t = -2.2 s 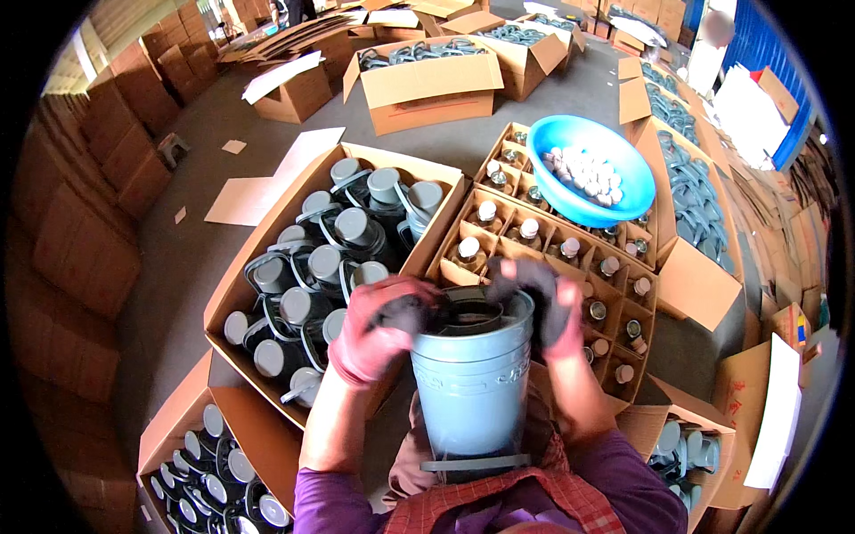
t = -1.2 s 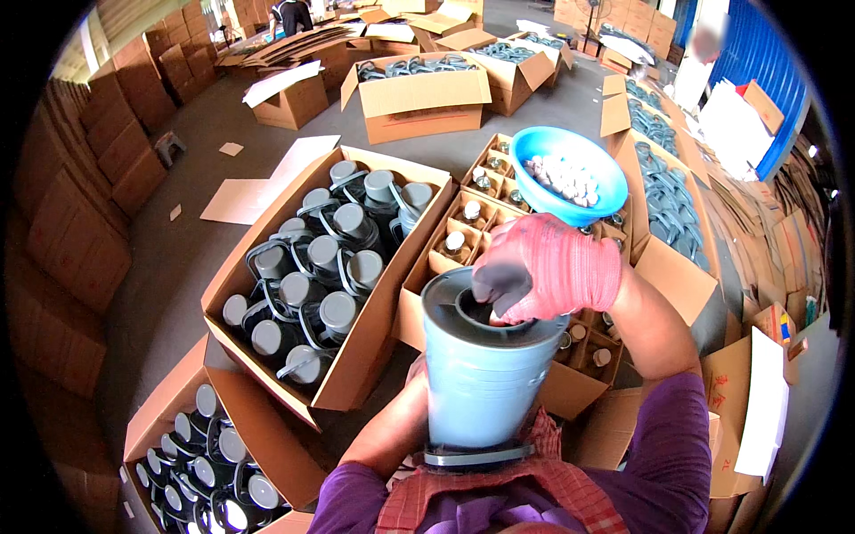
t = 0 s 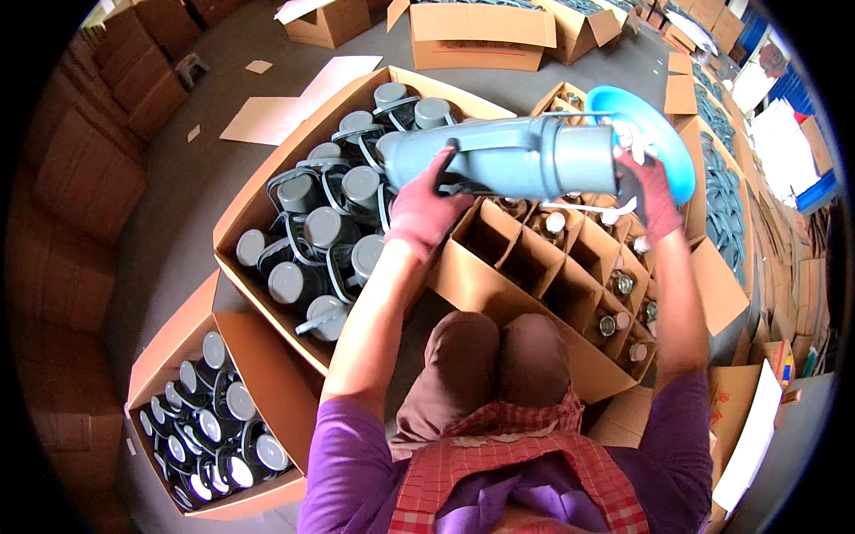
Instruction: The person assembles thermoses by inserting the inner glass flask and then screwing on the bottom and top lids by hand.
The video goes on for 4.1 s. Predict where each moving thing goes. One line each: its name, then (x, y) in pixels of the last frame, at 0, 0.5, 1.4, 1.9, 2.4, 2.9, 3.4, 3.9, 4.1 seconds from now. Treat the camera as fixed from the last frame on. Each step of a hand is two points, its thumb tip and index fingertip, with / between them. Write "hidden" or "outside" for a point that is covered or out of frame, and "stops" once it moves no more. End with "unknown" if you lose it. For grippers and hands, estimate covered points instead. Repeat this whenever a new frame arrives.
blue-grey thermos: (497, 158) (464, 118) (441, 170) stops
blue-grey thermos: hidden hidden (465, 143) (458, 86) (518, 303) (560, 338) (552, 340) (527, 325) (530, 334)
round thermos bottom lid: hidden hidden hidden hidden (547, 197) (609, 257) (552, 263) (533, 248) (520, 246)
left hand: (466, 200)/(448, 152) (430, 173)/(402, 147) (417, 199)/(406, 177) (408, 161)/(414, 160) (467, 289)/(477, 276) (507, 298)/(513, 276) (469, 199)/(533, 216) (476, 222)/(509, 192) (426, 191)/(516, 202)
right hand: (615, 150)/(616, 147) (485, 70)/(465, 59) (442, 130)/(465, 123) (468, 78)/(479, 68) (628, 285)/(629, 252) (609, 267)/(618, 250) (561, 281)/(562, 246) (582, 234)/(554, 232) (543, 253)/(530, 210)

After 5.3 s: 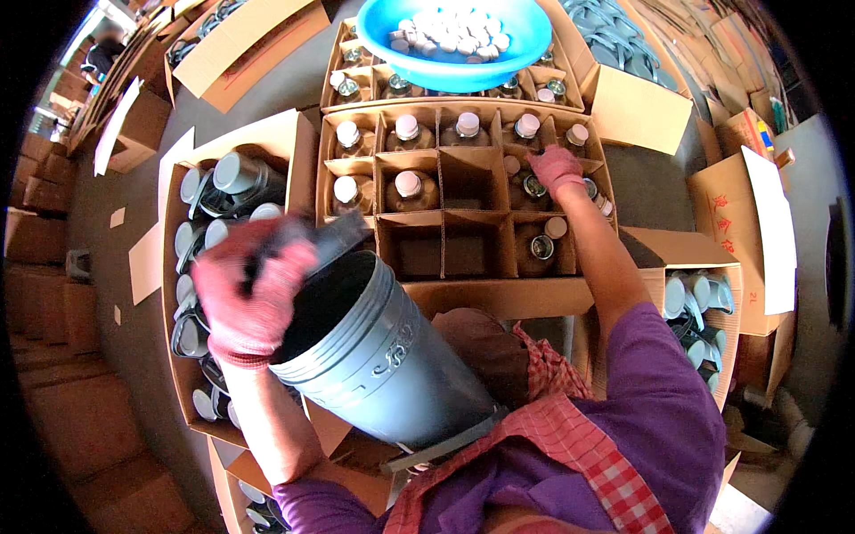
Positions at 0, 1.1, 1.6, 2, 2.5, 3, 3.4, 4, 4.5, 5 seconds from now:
blue-grey thermos: (390, 367) (413, 357) (413, 357) (413, 357) (413, 357) (420, 367) (435, 370) (424, 371) (442, 389) (434, 383)
round thermos bottom lid: (314, 250) (331, 193) (329, 197) (157, 270) (202, 363) (333, 322) (364, 334) (348, 322) (375, 359) (354, 346)
silvery glass inner flask: (534, 187) (525, 183) (451, 230) (126, 374) (244, 505) hidden hidden hidden hidden hidden
left hand: (312, 252)/(296, 224) (325, 204)/(300, 176) (335, 230)/(367, 204) (210, 222)/(235, 169) (190, 299)/(197, 248) (312, 427)/(279, 327) (383, 442)/(323, 354) (372, 408)/(318, 328) (440, 443)/(360, 359) (400, 412)/(340, 351)
right hand: (520, 153)/(542, 155) (532, 194)/(528, 152) (538, 88)/(497, 3) (310, 248)/(186, 156) (382, 311)/(317, 302) (404, 188)/(332, 227) (445, 228)/(401, 219) (408, 227)/(376, 221) (465, 397)/(405, 292) (386, 340)/(375, 285)

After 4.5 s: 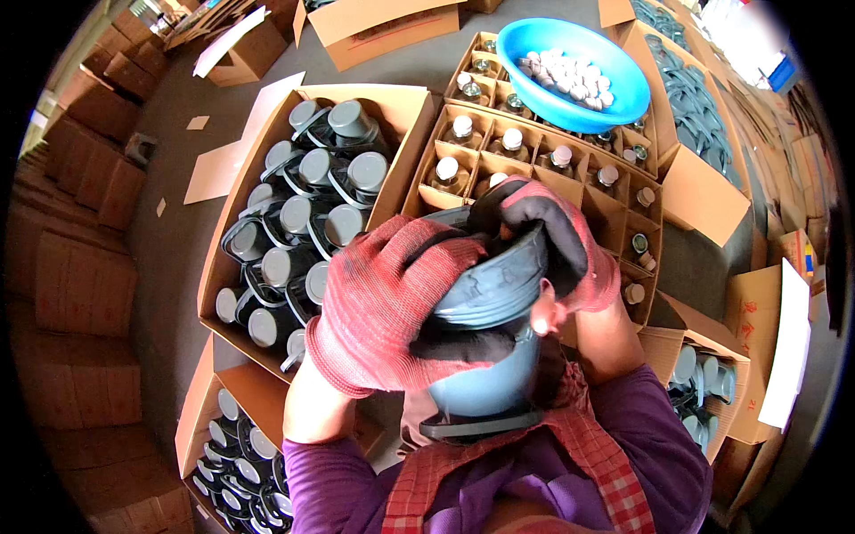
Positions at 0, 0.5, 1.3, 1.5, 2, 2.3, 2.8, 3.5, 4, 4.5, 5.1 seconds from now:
blue-grey thermos: (481, 350) (476, 346) (464, 339) (452, 336) (456, 338) (479, 340) (483, 350) (532, 368) (419, 346) (378, 104) (389, 134)
round thermos bottom lid: (474, 264) (458, 254) (450, 245) (435, 257) (433, 253) (478, 238) (462, 284) (553, 269) (323, 299) hidden hidden
left hand: (495, 358)/(473, 252) (467, 326)/(452, 247) (475, 327)/(439, 240) (395, 321)/(392, 263) (360, 227)/(419, 218) (490, 297)/(474, 230) (443, 234)/(489, 233) (468, 348)/(466, 321) (373, 363)/(389, 351) (348, 183)/(349, 159) (368, 316)/(347, 294)
right hand: (528, 323)/(510, 228) (488, 253)/(484, 220) (507, 174)/(441, 192) (510, 196)/(445, 213) (508, 314)/(469, 232) (559, 163)/(469, 167) (543, 308)/(516, 279) (551, 263)/(550, 231) (563, 410)/(562, 379) (434, 84)/(455, 75) (401, 117)/(420, 109)

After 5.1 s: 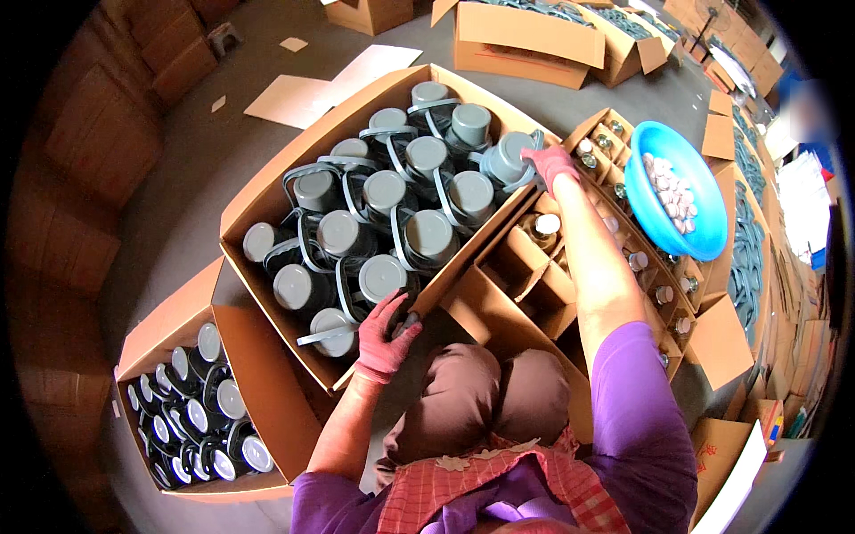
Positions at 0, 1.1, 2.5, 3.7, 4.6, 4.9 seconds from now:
blue-grey thermos: (297, 287) (297, 287) (263, 278) (503, 381) (527, 361) (527, 361)
round thermos bottom lid: hidden hidden hidden (522, 291) (527, 210) (491, 195)
silvery glass inner flask: (581, 263) (581, 263) (581, 263) hidden (568, 260) (595, 249)
left hand: (416, 325)/(406, 294) (395, 337)/(387, 314) (246, 255)/(228, 241) (447, 203)/(505, 199) (507, 176)/(494, 162) (451, 161)/(473, 158)
right hand: (525, 152)/(541, 154) (539, 395)/(533, 392) (586, 383)/(584, 373) (588, 306)/(552, 275) (563, 271)/(573, 243) (589, 243)/(607, 200)

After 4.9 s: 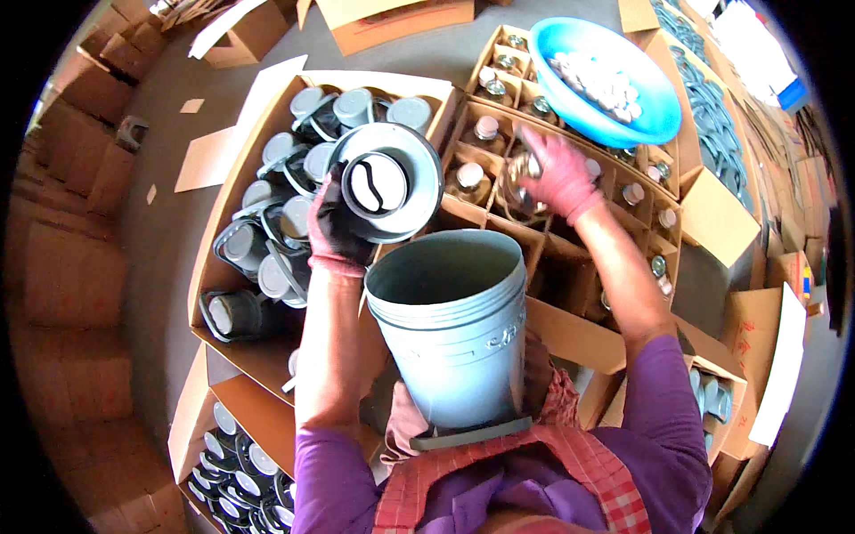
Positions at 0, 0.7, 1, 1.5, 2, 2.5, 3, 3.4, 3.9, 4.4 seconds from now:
blue-grey thermos: (454, 340) (454, 340) (454, 340) (486, 367) (493, 390) (484, 392) (473, 362) (469, 354) (462, 337) (491, 353)
round thermos bottom lid: (383, 183) (318, 191) (298, 265) (453, 258) (487, 320) (479, 310) (460, 271) (466, 268) (450, 257) (498, 261)
silvery glass inner flask: (525, 183) (493, 131) (489, 232) (503, 293) hidden hidden hidden hidden hidden hidden
left hand: (325, 173)/(350, 156) (330, 157)/(376, 127) (302, 223)/(342, 178) (410, 339)/(391, 233) (453, 412)/(436, 317) (470, 381)/(466, 298) (452, 325)/(442, 267) (447, 332)/(426, 272) (339, 246)/(413, 241) (444, 319)/(455, 264)
right hand: (518, 177)/(517, 124) (602, 19)/(573, 11) (571, 176)/(504, 157) (569, 186)/(495, 164) (602, 313)/(557, 274) (509, 375)/(512, 283) (503, 231)/(487, 239) (541, 193)/(447, 209) (529, 189)/(465, 198) (564, 188)/(505, 198)

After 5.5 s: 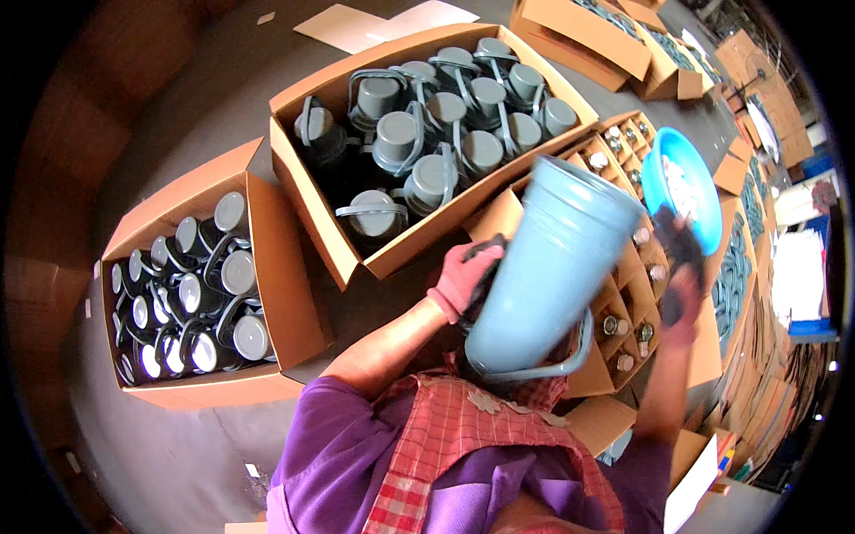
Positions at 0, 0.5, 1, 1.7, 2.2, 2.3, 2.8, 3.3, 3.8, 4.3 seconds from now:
blue-grey thermos: (548, 274) (429, 205) (393, 164) (360, 131) (383, 122) (385, 122) (391, 127) (399, 133) hidden hidden
blue-grey thermos: (321, 133) (321, 133) (321, 133) (321, 133) (309, 133) (309, 135) (430, 52) (529, 249) (536, 248) (541, 213)
round thermos bottom lid: (588, 187) (369, 116) (318, 165) hidden hidden hidden hidden hidden hidden hidden
left hand: (490, 250)/(500, 254) (409, 216)/(420, 210) (388, 185)/(410, 162) (387, 212)/(398, 207) (326, 137)/(307, 130) (318, 139)/(304, 132) (375, 87)/(370, 34) (489, 339)/(508, 305) (454, 76)/(539, 75) (514, 135)/(509, 113)
right hand: (643, 286)/(651, 231) (535, 332)/(549, 274) (465, 100)/(432, 117) (377, 100)/(370, 95) (353, 145)/(346, 139) (356, 147)/(348, 138) (464, 79)/(448, 79) (558, 159)/(554, 162) (622, 187)/(593, 160) (559, 171)/(567, 164)

